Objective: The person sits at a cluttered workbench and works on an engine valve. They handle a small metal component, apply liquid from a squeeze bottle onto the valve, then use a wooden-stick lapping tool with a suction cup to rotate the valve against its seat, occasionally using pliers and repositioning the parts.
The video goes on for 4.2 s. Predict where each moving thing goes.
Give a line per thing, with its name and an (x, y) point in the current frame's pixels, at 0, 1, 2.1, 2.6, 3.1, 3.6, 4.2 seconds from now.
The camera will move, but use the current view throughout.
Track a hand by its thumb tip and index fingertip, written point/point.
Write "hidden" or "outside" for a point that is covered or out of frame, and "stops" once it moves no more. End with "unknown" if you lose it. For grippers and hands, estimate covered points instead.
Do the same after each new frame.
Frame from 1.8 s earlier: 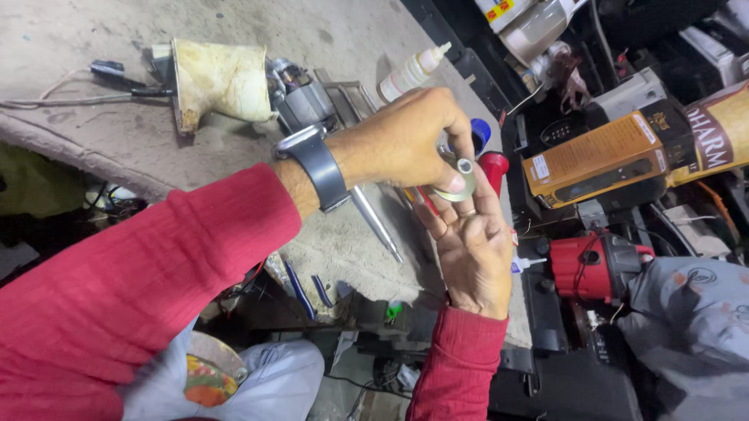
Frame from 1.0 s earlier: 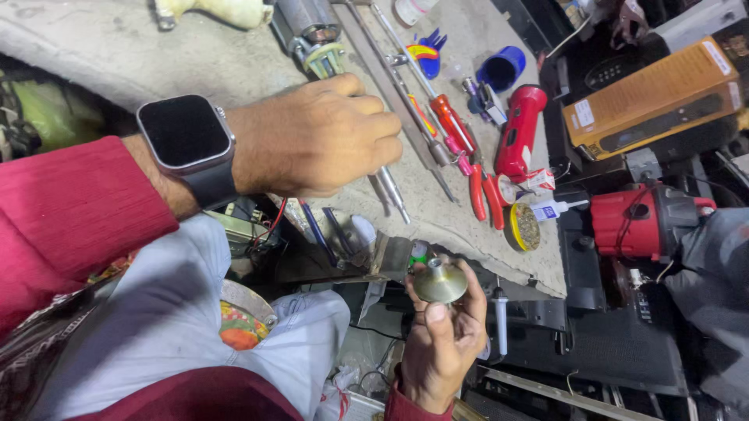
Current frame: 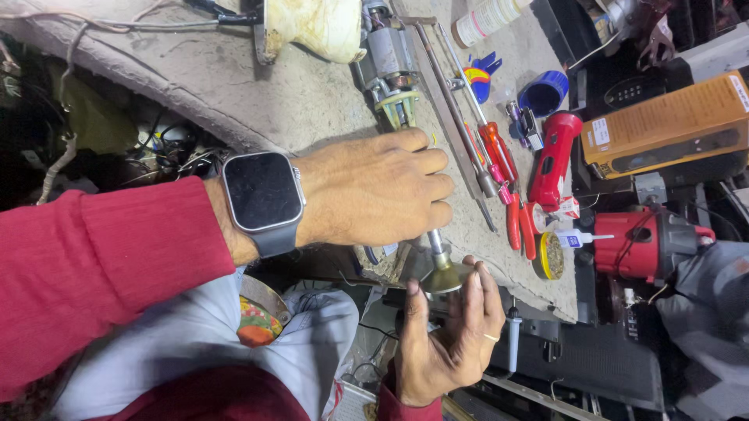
bell-shaped metal blade guard: (445, 277) (448, 279) (452, 274) (450, 287) (455, 287) (449, 293) (486, 275)
blender motor with steel shaft and cream housing: (387, 58) (388, 62) (395, 61) (377, 71) (377, 73) (374, 73) (376, 61)
left hand: (412, 218)/(414, 212) (413, 227)/(420, 216) (419, 231)/(418, 217) (413, 244)/(408, 225) (414, 244)/(412, 224) (417, 257)/(404, 228) (417, 215)/(420, 158)
right hand: (417, 286)/(472, 275) (450, 290)/(453, 259) (458, 281)/(452, 254) (460, 305)/(438, 270) (490, 318)/(449, 266) (425, 308)/(471, 264) (522, 286)/(472, 269)

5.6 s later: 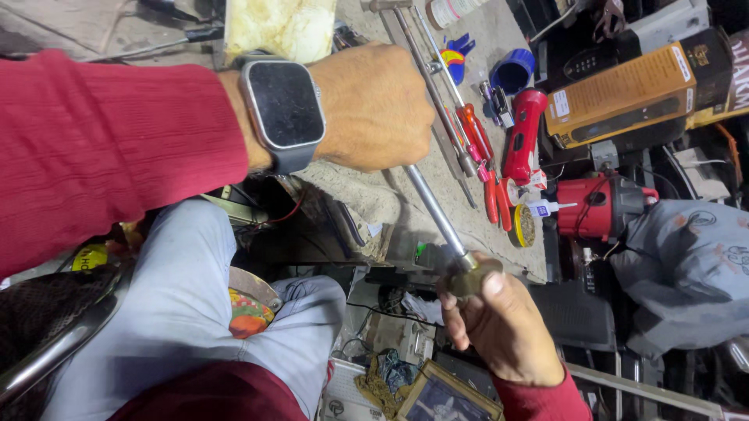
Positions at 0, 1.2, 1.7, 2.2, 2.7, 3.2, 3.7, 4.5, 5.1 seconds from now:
right hand: (487, 282)/(453, 263) (440, 302)/(484, 250) (455, 294)/(480, 245) (444, 296)/(471, 252) (457, 279)/(468, 245) (475, 286)/(478, 245) (459, 282)/(462, 246) (492, 306)/(466, 236) (512, 290)/(457, 252)

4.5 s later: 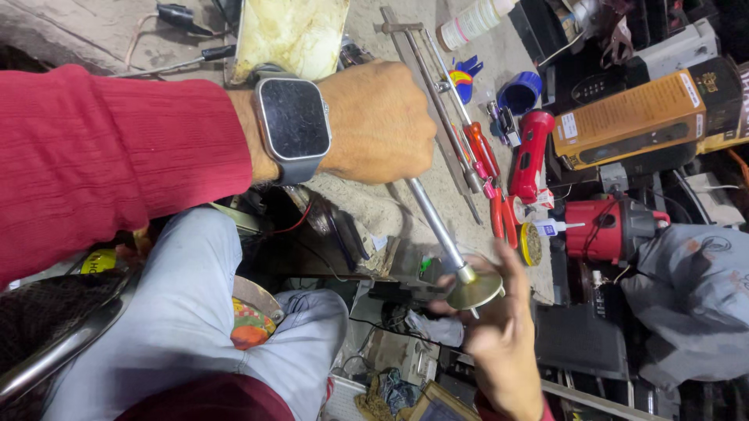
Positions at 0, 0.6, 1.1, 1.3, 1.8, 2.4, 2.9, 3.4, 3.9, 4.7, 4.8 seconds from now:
bell-shaped metal blade guard: (474, 289) (472, 288) (472, 288) (476, 285) (470, 281) (486, 262) (483, 265) (492, 257) (496, 251) (487, 251) (488, 259)
left hand: (391, 150)/(378, 145) (392, 149)/(382, 143) (387, 152)/(377, 145) (391, 148)/(380, 141) (390, 146)/(385, 139) (396, 143)/(390, 135) (399, 143)/(389, 139) stops
right hand: (495, 322)/(470, 251) (516, 307)/(461, 267) (517, 294)/(450, 273) (463, 299)/(461, 268) (459, 301)/(437, 280) (486, 272)/(500, 224) (448, 282)/(484, 245) (457, 271)/(481, 246) (458, 258)/(477, 237) (454, 249)/(490, 235) (449, 274)/(472, 235)

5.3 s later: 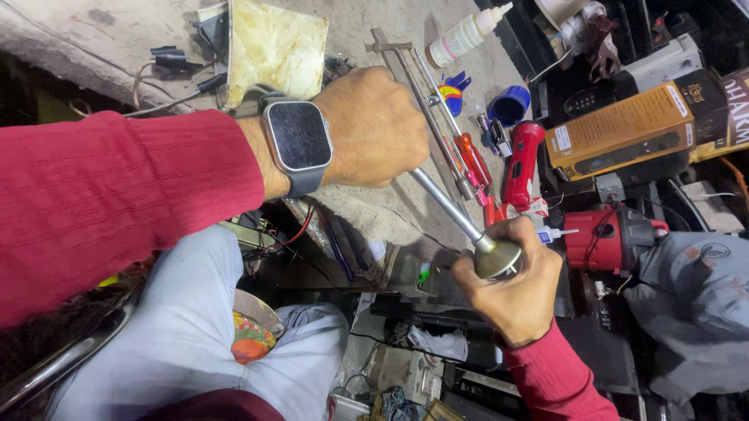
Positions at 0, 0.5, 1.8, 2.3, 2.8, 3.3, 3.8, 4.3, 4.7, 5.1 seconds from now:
bell-shaped metal blade guard: (496, 258) (535, 229) (518, 251) (521, 247) (514, 249) (518, 276) (489, 192) (422, 269) (439, 275) (444, 269)
blender motor with steel shaft and cream housing: (346, 91) (351, 93) (344, 93) (341, 90) (341, 91) (337, 92) (331, 65) (323, 80) stops
red-handled pliers: (493, 210) hidden hidden hidden hidden hidden (497, 213) (509, 190) (495, 199) (503, 222)
left hand: (384, 152)/(378, 144) (409, 134)/(400, 119) (393, 147)/(398, 131) (393, 146)/(392, 128) (398, 148)/(395, 130) (393, 153)/(392, 137) (412, 115)/(395, 104) (375, 154)/(360, 136) (378, 150)/(366, 137) (384, 155)/(368, 136)
right hand: (464, 253)/(489, 241) (458, 249)/(540, 175) (484, 235)/(518, 230) (513, 215)/(503, 226) (538, 222)/(527, 222) (530, 308)/(543, 254) (489, 224)/(492, 216) (480, 187)/(486, 170) (463, 208)/(475, 188) (470, 155)/(471, 151)

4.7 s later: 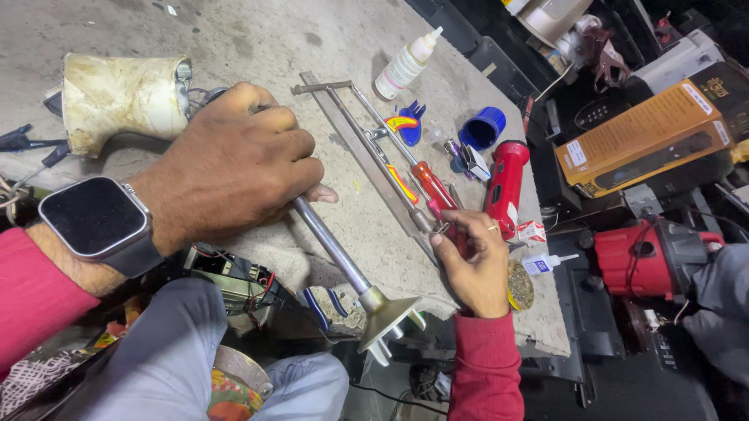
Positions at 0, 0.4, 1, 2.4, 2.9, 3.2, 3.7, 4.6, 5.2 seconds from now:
bell-shaped metal blade guard: (389, 322) (393, 314) (409, 291) hidden (386, 304) (376, 310) (378, 318) (380, 319) (384, 317)
blender motor with steel shaft and cream housing: (228, 126) (231, 124) (231, 123) (260, 123) (242, 145) (236, 151) (230, 147) stops
red-handled pliers: (459, 228) (467, 253) stops
small metal blade piece: hidden hidden (457, 215) (446, 287) (396, 291) (388, 298) (384, 303) (378, 315) (380, 314)
left hand: (308, 190)/(294, 178) (314, 194)/(295, 177) (307, 175)/(295, 171) (408, 269)/(413, 230) (367, 327)/(392, 285) (357, 338)/(382, 286) (352, 341)/(378, 292) (360, 349)/(381, 296) (366, 349)/(385, 293)
right hand: (439, 241)/(450, 217) (450, 183)/(452, 179) (467, 239)/(468, 232) (445, 298)/(456, 284) (398, 313)/(412, 296) (382, 319)/(398, 305) (378, 315)/(398, 300) (389, 319)/(391, 307) (392, 314)/(393, 308)

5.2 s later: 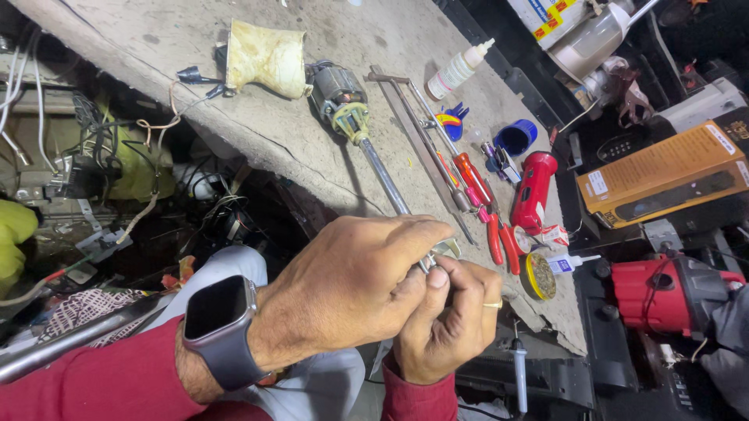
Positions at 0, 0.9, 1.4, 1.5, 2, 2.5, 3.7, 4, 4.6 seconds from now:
bell-shaped metal blade guard: (441, 250) (440, 247) (440, 248) (440, 246) (438, 246) (436, 249) (434, 254) (433, 259) (430, 261)
left hand: (423, 276)/(444, 230) (420, 274)/(442, 226) (420, 277)/(443, 230) (420, 275)/(444, 227) (418, 274)/(439, 230) (414, 276)/(439, 231) (411, 278)/(433, 232) (403, 282)/(430, 238) (401, 284)/(428, 238)
right hand: (439, 264)/(440, 259) (440, 262)/(438, 259) (439, 261)/(433, 260) (439, 261)/(432, 260) (439, 259)/(437, 257) (437, 258)/(435, 261) (428, 262)/(445, 260) stops

